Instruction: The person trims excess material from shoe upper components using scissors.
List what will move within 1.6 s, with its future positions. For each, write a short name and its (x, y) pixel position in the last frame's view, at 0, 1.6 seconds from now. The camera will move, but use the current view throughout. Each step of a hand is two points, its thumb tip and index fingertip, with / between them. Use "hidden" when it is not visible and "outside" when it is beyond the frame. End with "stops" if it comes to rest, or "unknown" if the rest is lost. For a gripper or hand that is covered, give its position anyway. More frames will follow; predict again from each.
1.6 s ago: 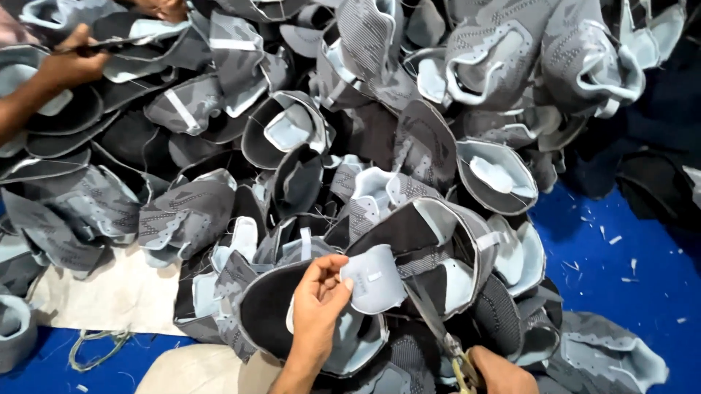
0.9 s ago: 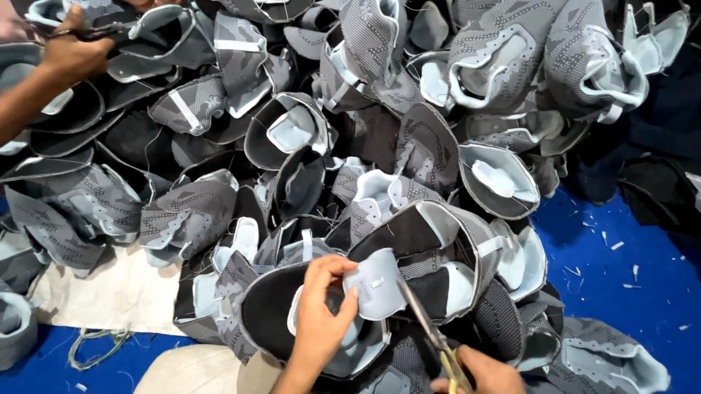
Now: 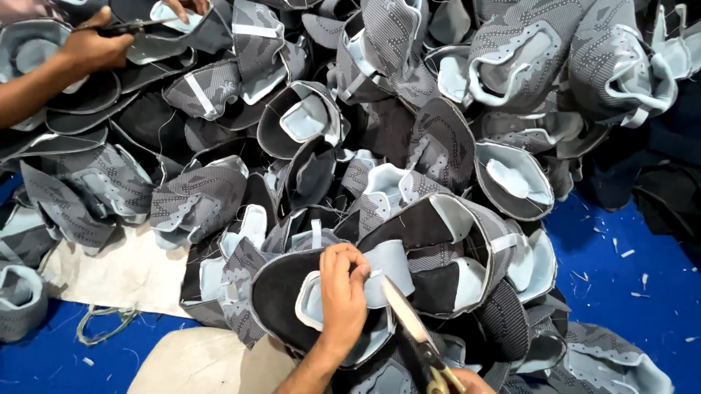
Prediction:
right hand: (450, 385)/(432, 379) (479, 373)/(435, 370)

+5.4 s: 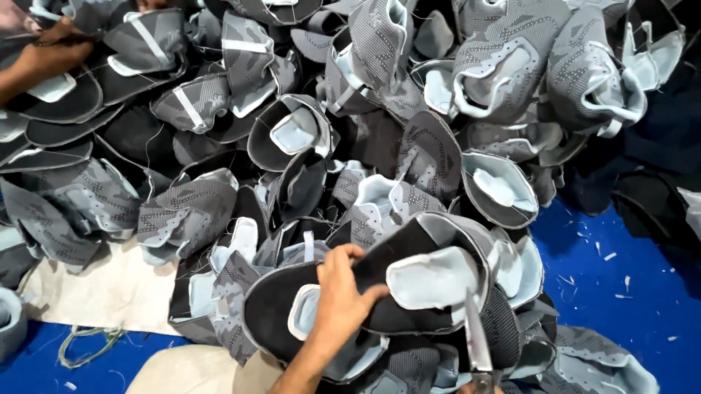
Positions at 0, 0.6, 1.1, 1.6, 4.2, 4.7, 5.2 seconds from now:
brass-handled scissors: hidden hidden (442, 310) (537, 350) (461, 325) (448, 327) (435, 329)
grey knit shoe upper: (422, 276) (419, 253) (413, 264) (391, 296) hidden hidden hidden
grey knit shoe upper: (296, 315) (296, 315) (296, 315) (296, 315) (334, 316) (402, 220) (410, 251)
left hand: (383, 289)/(357, 252) (395, 312)/(387, 284) (382, 279)/(352, 247) (351, 285)/(354, 253) (339, 355)/(325, 309) (326, 211)/(326, 227) (349, 242)/(346, 234)

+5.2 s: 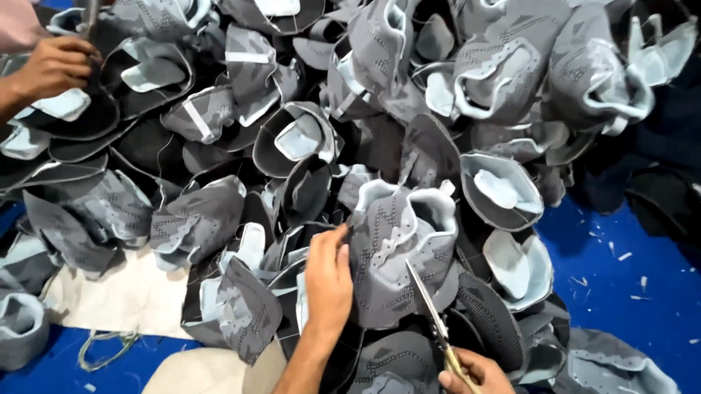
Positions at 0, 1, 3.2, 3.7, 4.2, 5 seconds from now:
brass-handled scissors: (440, 334) (439, 357) hidden (500, 303) (510, 316) (510, 297)
grey knit shoe upper: (403, 254) (413, 257) (394, 227) (432, 280) (435, 288) (433, 278)
left hand: (346, 247)/(344, 239) (378, 281)/(378, 278) (371, 308)/(374, 301) (422, 324)/(429, 314) (424, 324)/(418, 300) (371, 280)/(378, 268)
right hand: (448, 382)/(442, 357) (473, 393)/outside unknown

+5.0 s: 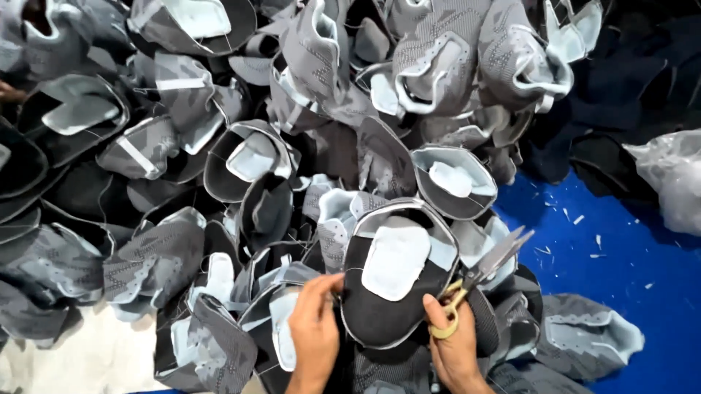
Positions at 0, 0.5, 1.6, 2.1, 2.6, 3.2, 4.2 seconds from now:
brass-handled scissors: (471, 279) (465, 279) (436, 351) (448, 347) (462, 343) (443, 334) (444, 332)
left hand: (332, 290)/(337, 276) (391, 304)/(385, 290) (359, 291)/(358, 284) (370, 275)/(367, 257) (387, 267)/(380, 267) (392, 263)/(386, 263) (387, 267)/(380, 266)
right hand: (429, 299)/(438, 291) (430, 308)/(434, 300) (482, 376)/(450, 385) unknown

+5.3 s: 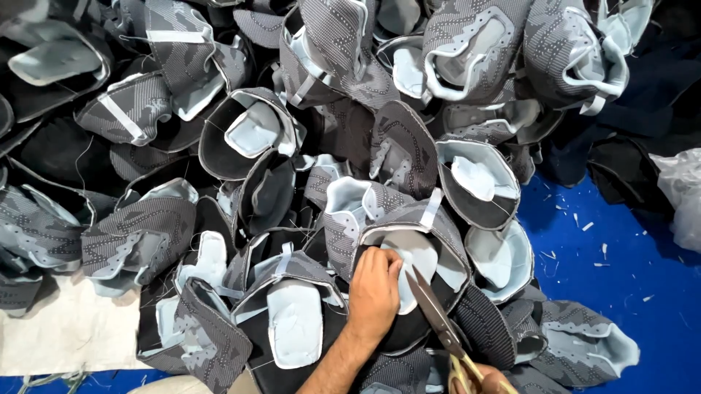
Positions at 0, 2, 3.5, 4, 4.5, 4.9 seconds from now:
brass-handled scissors: (449, 339) (441, 333) (413, 341) (429, 338) (447, 335) (419, 307)
grey knit shoe upper: (412, 274) (390, 213) (392, 230) (403, 234) stops
left hand: (397, 264)/(393, 262) (369, 274)/(359, 232) (369, 243)/(326, 210) (375, 223)/(344, 211) (348, 221)/(347, 218) (342, 225)/(341, 224)
right hand: (493, 376)/(460, 371) (476, 367)/(439, 351) (448, 371)/(423, 368) unknown

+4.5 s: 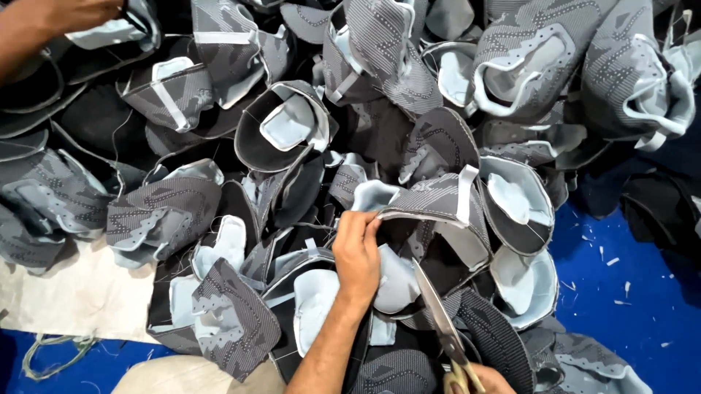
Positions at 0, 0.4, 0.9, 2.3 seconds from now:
brass-handled scissors: (452, 345) (430, 314) (418, 306) (418, 309)
left hand: (375, 220)/(374, 216) (368, 223)/(367, 221) (362, 227)/(361, 229) (363, 229)/(363, 229)
right hand: (467, 385)/(453, 385) (474, 350)/(431, 360) (453, 335)/(429, 357) (448, 338)/(418, 358)

